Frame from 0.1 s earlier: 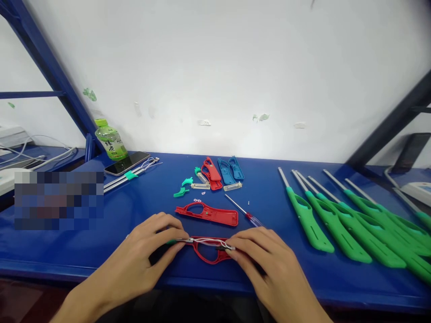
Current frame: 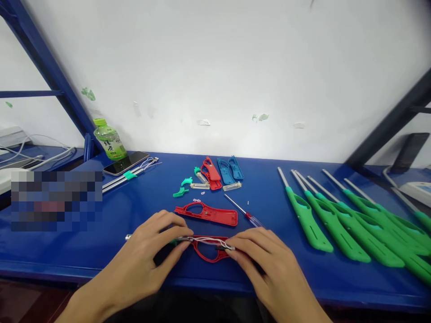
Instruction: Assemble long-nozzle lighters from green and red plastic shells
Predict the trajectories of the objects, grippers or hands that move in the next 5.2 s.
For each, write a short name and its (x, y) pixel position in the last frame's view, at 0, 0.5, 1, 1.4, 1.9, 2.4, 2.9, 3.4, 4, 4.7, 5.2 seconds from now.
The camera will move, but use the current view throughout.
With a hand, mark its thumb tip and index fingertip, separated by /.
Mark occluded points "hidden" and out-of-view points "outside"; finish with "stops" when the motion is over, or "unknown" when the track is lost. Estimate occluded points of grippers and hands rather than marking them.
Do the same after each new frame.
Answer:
green plastic trigger: (180, 193) (180, 193) (180, 193) (180, 193) (180, 193) (181, 189) (194, 231) (208, 248) (205, 247) (213, 247) (215, 248)
left hand: (186, 240)/(195, 241) (203, 239)/(205, 246) (204, 237)/(205, 243) (199, 223)/(199, 228) (173, 193)/(175, 193) (182, 193)/(179, 184) (191, 229)/(196, 217) (201, 245)/(214, 247) (187, 237)/(204, 245) (202, 237)/(207, 245) (204, 234)/(207, 246)

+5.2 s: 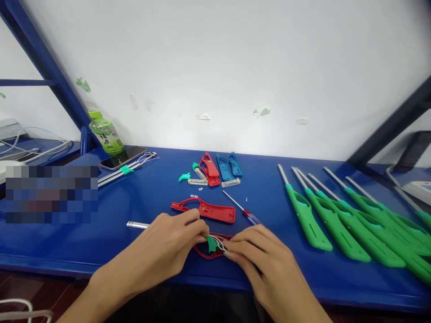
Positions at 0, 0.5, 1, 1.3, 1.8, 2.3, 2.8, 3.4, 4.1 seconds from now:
metal nozzle with green collar and wires: (171, 231) (173, 230) (177, 224) (177, 224) (179, 224) stops
right hand: (230, 249)/(220, 251) (231, 247)/(225, 255) (232, 247)/(224, 251) (233, 245)/(226, 250) (236, 244)/(228, 249) (239, 243)/(229, 248) (239, 240)/(234, 250) (240, 241)/(233, 250) (238, 245)/(231, 251)

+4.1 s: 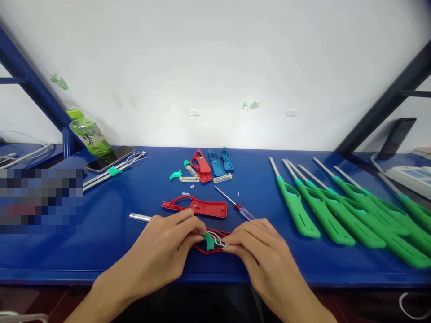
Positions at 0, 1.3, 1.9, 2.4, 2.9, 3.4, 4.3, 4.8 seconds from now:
metal nozzle with green collar and wires: (170, 224) (172, 218) (172, 219) (170, 223) (168, 221) (167, 225) (162, 231) (162, 231)
left hand: (195, 227)/(202, 239) (189, 219)/(208, 225) (192, 223)/(210, 227) (196, 231)/(209, 229) (179, 219)/(189, 226) (168, 223)/(189, 232) (155, 190)/(161, 191) (183, 199)/(183, 189)
right hand: (229, 240)/(222, 247) (224, 241)/(219, 243) (226, 242)/(221, 248) (222, 246)/(223, 251) (223, 241)/(219, 225) (224, 241)/(219, 227) (248, 224)/(240, 225) (217, 181)/(215, 172)

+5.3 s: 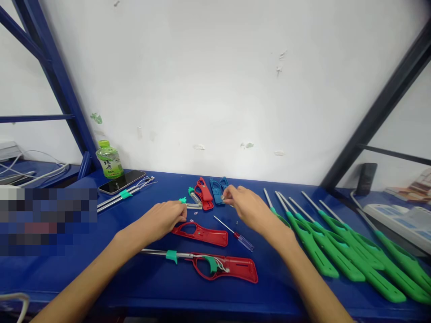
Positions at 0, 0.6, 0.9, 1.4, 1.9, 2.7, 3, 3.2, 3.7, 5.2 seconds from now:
clear plastic gas tank: (230, 200) (218, 212) (212, 215) (210, 219) (205, 225) (194, 229) (212, 221) (235, 204) (247, 223) (239, 247)
small white plastic clip: (185, 218) (176, 228) (184, 221) (189, 218) (187, 225) (179, 229) (195, 223) (223, 202) (241, 223) (233, 250)
left hand: (187, 225)/(186, 214) (175, 227)/(166, 239) (186, 222)/(180, 230) (192, 218)/(193, 223) (195, 224)/(184, 225) (187, 226)/(157, 235) (196, 221)/(192, 227) (203, 233)/(206, 240) (211, 244)/(223, 247) (214, 249)/(221, 257)
right hand: (221, 204)/(221, 196) (221, 207)/(225, 209) (213, 215)/(220, 219) (210, 220)/(216, 224) (207, 224)/(208, 234) (212, 230)/(181, 228) (226, 224)/(202, 203) (242, 206)/(226, 198) (233, 229)/(242, 233) (231, 260)/(231, 237)

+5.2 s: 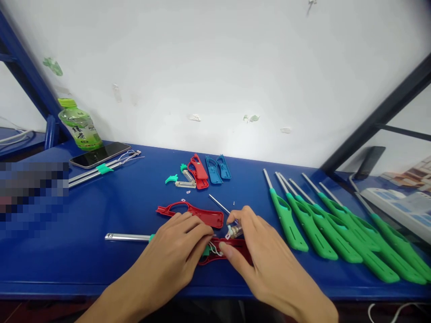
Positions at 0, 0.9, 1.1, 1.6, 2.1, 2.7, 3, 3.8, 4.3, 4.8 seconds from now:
clear plastic gas tank: (236, 231) (232, 234) (232, 234) (231, 235) (231, 236) (231, 238) (230, 239) (231, 236) (231, 238) (232, 240)
small white plastic clip: (228, 234) (219, 235) (219, 235) (218, 236) (217, 236) (218, 237) (218, 238) (218, 235) (218, 237) (218, 239)
right hand: (225, 244)/(227, 220) (230, 236)/(224, 230) (228, 236)/(224, 232) (227, 238)/(223, 233) (227, 238)/(223, 233) (227, 241)/(223, 232) (228, 243)/(223, 233) (233, 238)/(226, 230) (233, 239)/(225, 235) (231, 242)/(224, 235)

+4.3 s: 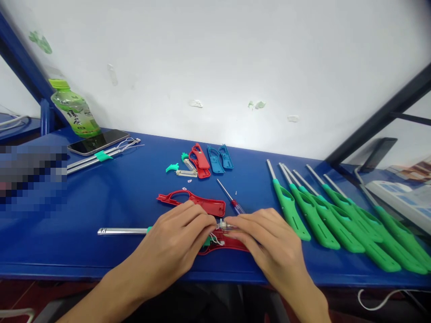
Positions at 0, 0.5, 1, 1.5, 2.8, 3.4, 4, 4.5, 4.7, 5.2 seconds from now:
clear plastic gas tank: (232, 226) (233, 228) (235, 224) (235, 227) (238, 233) (239, 234) stops
small white plastic clip: (220, 225) (220, 227) (220, 224) (221, 226) (225, 232) (226, 233) stops
left hand: (212, 223)/(217, 229) (212, 225)/(217, 233) (211, 222)/(218, 225) (213, 225)/(220, 229) (202, 231)/(211, 232) (203, 234)/(215, 235) (195, 237)/(210, 238) (188, 241)/(212, 239) (194, 237)/(224, 239) (197, 235)/(223, 243)
right hand: (234, 227)/(227, 223) (233, 230)/(226, 223) (235, 225)/(229, 221) (234, 227)/(227, 223) (237, 235)/(230, 228) (241, 236)/(227, 227) (243, 235)/(225, 229) (242, 238)/(222, 232) stops

